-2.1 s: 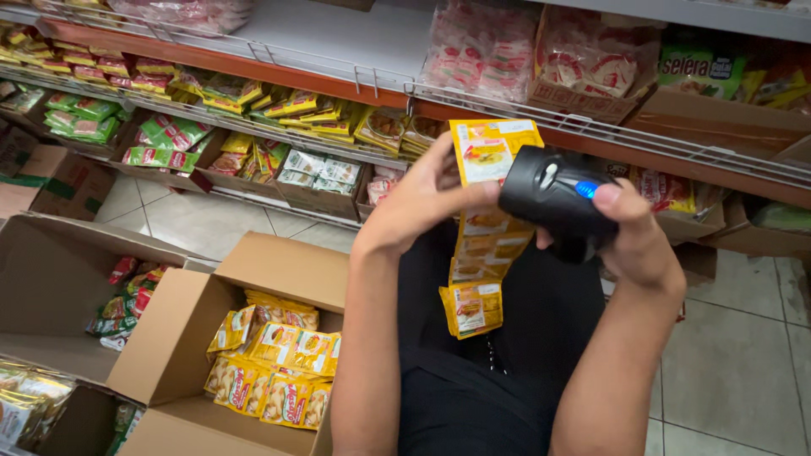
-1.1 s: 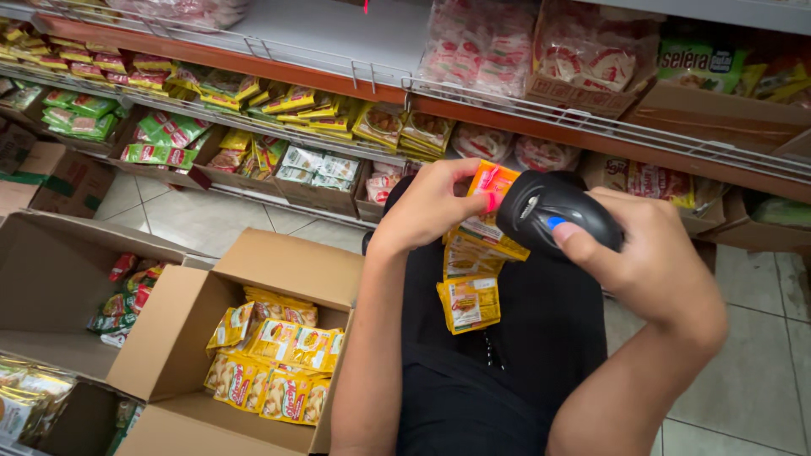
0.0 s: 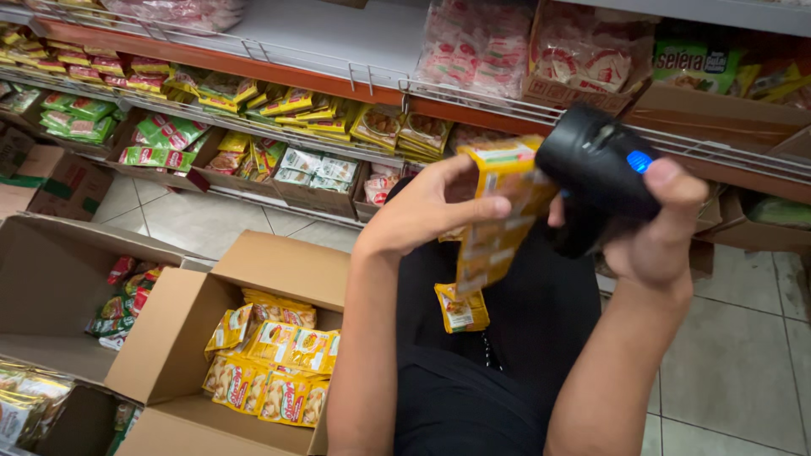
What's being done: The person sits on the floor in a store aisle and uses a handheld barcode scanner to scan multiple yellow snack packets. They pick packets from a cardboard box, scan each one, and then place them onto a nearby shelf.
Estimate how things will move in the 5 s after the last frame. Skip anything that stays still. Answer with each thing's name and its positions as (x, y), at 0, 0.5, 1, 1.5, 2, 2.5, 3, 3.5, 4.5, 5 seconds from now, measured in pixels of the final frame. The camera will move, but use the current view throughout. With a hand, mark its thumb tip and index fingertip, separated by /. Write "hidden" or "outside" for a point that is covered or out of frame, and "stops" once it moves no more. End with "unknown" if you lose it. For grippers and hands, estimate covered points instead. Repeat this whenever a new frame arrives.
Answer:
black handheld barcode scanner: (596, 168) (575, 193) (554, 221) (564, 221) (559, 226) (560, 229) (549, 224) (598, 163) (559, 226) (560, 232)
strip of yellow seasoning sachets: (497, 222) (475, 224) (474, 235) (473, 234) (475, 230) (475, 231) (478, 217) (492, 226) (475, 241) (479, 233)
left hand: (501, 207)/(510, 161) (494, 183)/(498, 167) (492, 202)/(494, 187) (498, 194)/(501, 184) (491, 196)/(497, 172) (498, 197)/(499, 176) (473, 146)/(488, 148) (507, 176)/(523, 165) (499, 205)/(500, 187) (506, 201)/(502, 176)
right hand: (664, 170)/(572, 153) (596, 205)/(579, 198) (557, 236)/(568, 227) (565, 232)/(571, 221) (562, 255)/(573, 234) (560, 262)/(572, 230) (579, 237)/(535, 209) (650, 170)/(577, 158) (563, 250)/(573, 230) (561, 254)/(571, 234)

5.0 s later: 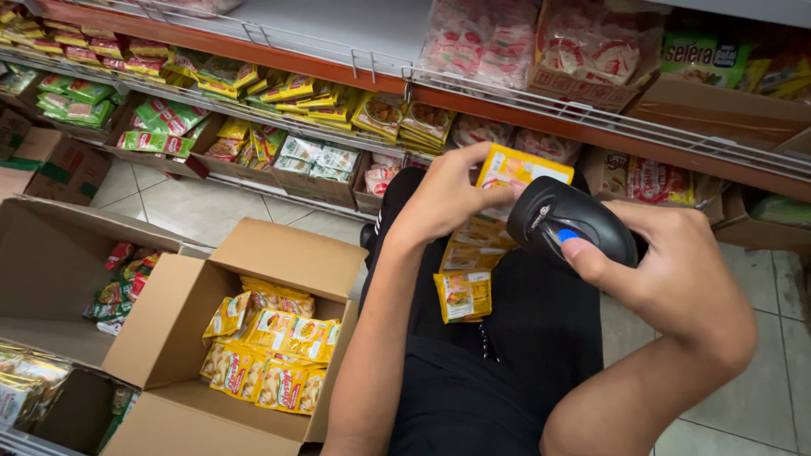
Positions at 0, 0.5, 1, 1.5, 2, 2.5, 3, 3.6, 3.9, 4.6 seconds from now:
black handheld barcode scanner: (570, 227) (575, 204) (612, 160) (579, 224) (572, 220) (578, 223) (582, 228) (597, 235) (600, 229) (595, 198)
strip of yellow seasoning sachets: (485, 225) (495, 203) (501, 215) (486, 227) (487, 228) (487, 226) (488, 224) (493, 221) (494, 222) (505, 205)
left hand: (515, 193)/(510, 167) (497, 146)/(510, 123) (520, 174)/(531, 157) (517, 195)/(515, 181) (509, 202)/(512, 185) (512, 200)/(509, 178) (515, 201)/(512, 179) (517, 201)/(522, 177) (520, 205)/(522, 176) (500, 146)/(519, 129)
right hand: (571, 250)/(581, 229) (614, 221)/(562, 202) (669, 166)/(588, 151) (583, 238)/(597, 247) (576, 242)/(584, 232) (581, 248)/(590, 230) (580, 255)/(593, 226) (599, 262)/(613, 238) (603, 255)/(612, 224) (639, 212)/(582, 193)

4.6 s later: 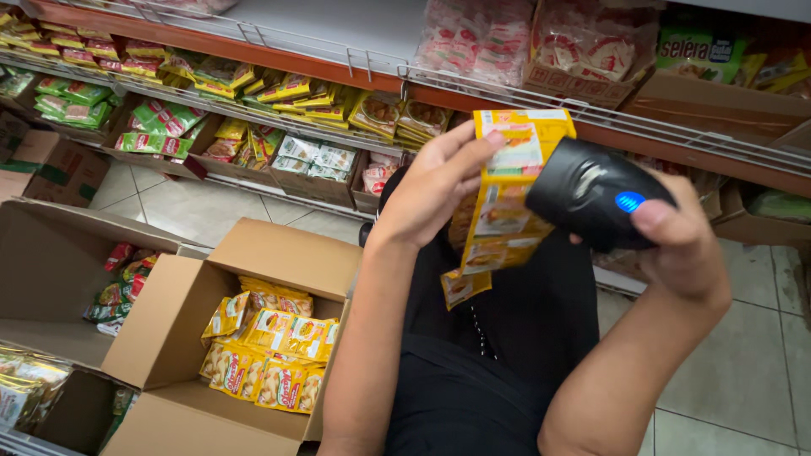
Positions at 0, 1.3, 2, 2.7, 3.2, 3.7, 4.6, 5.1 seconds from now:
black handheld barcode scanner: (596, 195) (585, 212) (593, 215) (591, 210) (610, 187) (618, 168) (585, 210) (588, 209)
strip of yellow seasoning sachets: (504, 203) (503, 198) (503, 197) (503, 184) (510, 184) (509, 195) (494, 200) (497, 194)
left hand: (499, 143)/(519, 125) (513, 174)/(509, 142) (514, 182)/(513, 143) (506, 152)/(511, 135) (503, 150)/(518, 120) (517, 155)/(513, 168) (506, 182)/(510, 149) (509, 170)/(512, 143)
right hand: (640, 210)/(582, 190) (590, 245)/(602, 215) (596, 246)/(610, 214) (603, 240)/(601, 208) (653, 201)/(588, 173) (666, 184)/(595, 173) (588, 240)/(604, 219) (593, 238)/(601, 203)

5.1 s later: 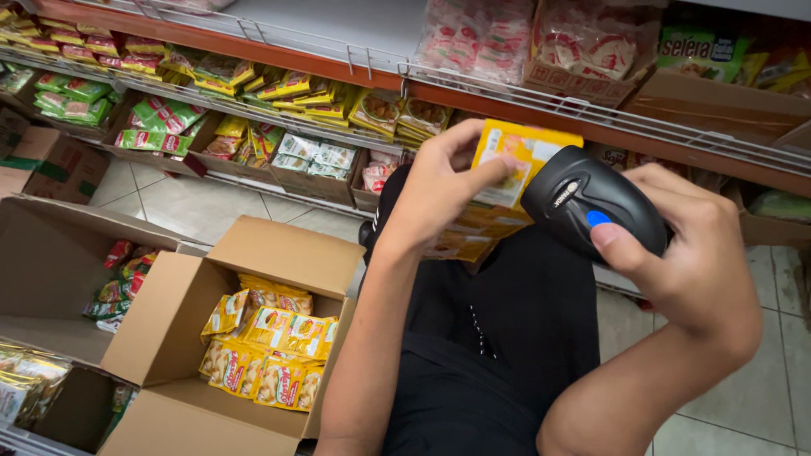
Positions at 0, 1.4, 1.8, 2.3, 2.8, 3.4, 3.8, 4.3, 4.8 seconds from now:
black handheld barcode scanner: (593, 205) (606, 192) (591, 203) (592, 207) (598, 211) (590, 220) stops
strip of yellow seasoning sachets: (501, 190) (500, 193) (499, 194) (498, 193) (498, 192) (494, 197) (493, 198) (489, 205) (499, 209)
left hand: (512, 166)/(515, 138) (514, 165)/(514, 153) (512, 166)/(517, 151) (510, 176)/(512, 153) (507, 175)/(509, 147) (510, 178)/(511, 151) (507, 178)/(511, 150) (496, 142)/(501, 170) (517, 176)/(523, 168)
right hand: (598, 235)/(606, 199) (613, 212)/(620, 206) (593, 230)/(605, 202) (591, 235)/(609, 214) (601, 238)/(613, 214) (591, 255)/(608, 220) (587, 251)/(605, 222) stops

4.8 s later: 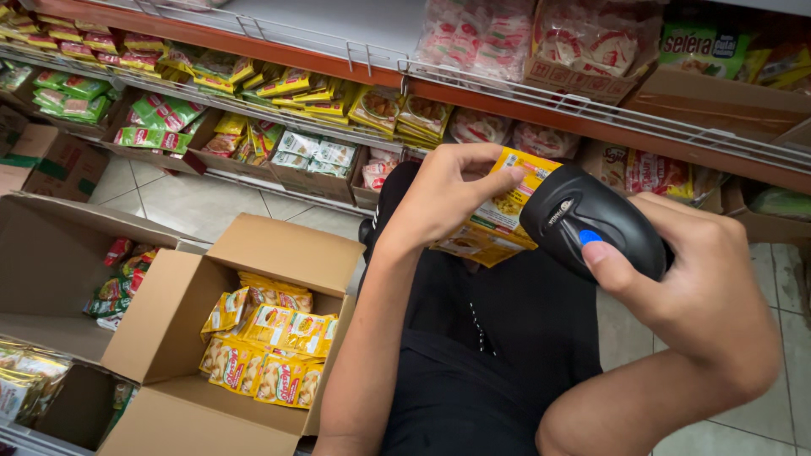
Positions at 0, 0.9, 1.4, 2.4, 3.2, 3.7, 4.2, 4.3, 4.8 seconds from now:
black handheld barcode scanner: (592, 223) (596, 229) (601, 232) (607, 170) (598, 189) (583, 207) (581, 205) (588, 199) (582, 196)
strip of yellow seasoning sachets: (502, 208) (506, 210) (506, 213) (514, 170) (509, 179) (504, 185) (515, 152) (512, 149) (509, 139)
left hand: (520, 174)/(526, 167) (522, 194)/(525, 177) (521, 195)/(523, 178) (509, 155)/(519, 119) (510, 157)/(510, 134) (512, 168)/(512, 140) (509, 156)/(507, 115) (504, 147)/(502, 109) (518, 175)/(499, 101)
right hand: (590, 251)/(603, 220) (594, 258)/(607, 225) (602, 259)/(614, 225) (650, 183)/(582, 154) (601, 209)/(614, 202) (589, 234)/(594, 206) (600, 223)/(582, 198) (617, 218)/(580, 192) (620, 213)/(563, 190)

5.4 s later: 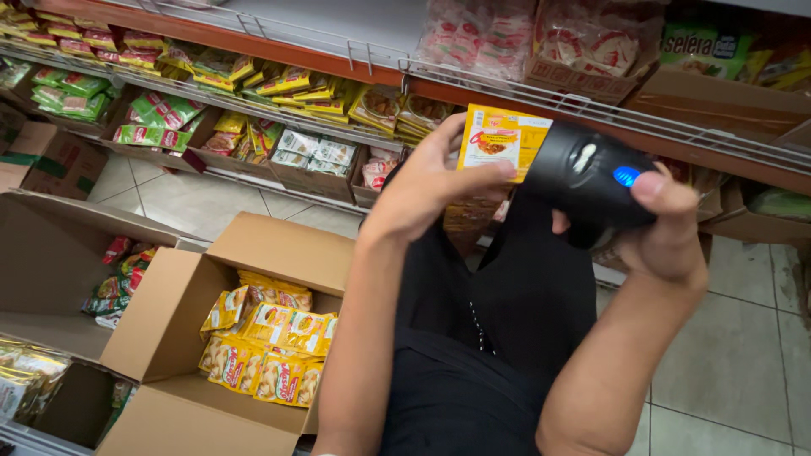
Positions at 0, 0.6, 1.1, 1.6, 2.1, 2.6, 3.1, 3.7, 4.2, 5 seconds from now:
black handheld barcode scanner: (588, 176) (626, 132) (554, 149) (548, 160) (500, 173) (573, 167) (730, 148) (656, 159) (638, 136) (610, 135)
strip of yellow seasoning sachets: (501, 152) (515, 167) (483, 182) (482, 121) (446, 122) (465, 151) (600, 136) (545, 176) (522, 199) (519, 186)
left hand: (503, 177)/(497, 123) (492, 215)/(489, 197) (484, 155)/(487, 140) (445, 104)/(445, 76) (379, 89)/(395, 53) (368, 93)/(381, 64) (484, 99)/(493, 95) (531, 126)/(540, 96) (551, 147)/(535, 94) (534, 139)/(515, 100)
right hand: (639, 182)/(566, 168) (705, 129)/(618, 97) (600, 126)/(533, 123) (526, 183)/(524, 147) (484, 195)/(482, 184) (558, 186)/(549, 162) (691, 161)/(687, 129) (604, 191)/(609, 149) (588, 148)/(607, 119) (563, 155)/(585, 134)

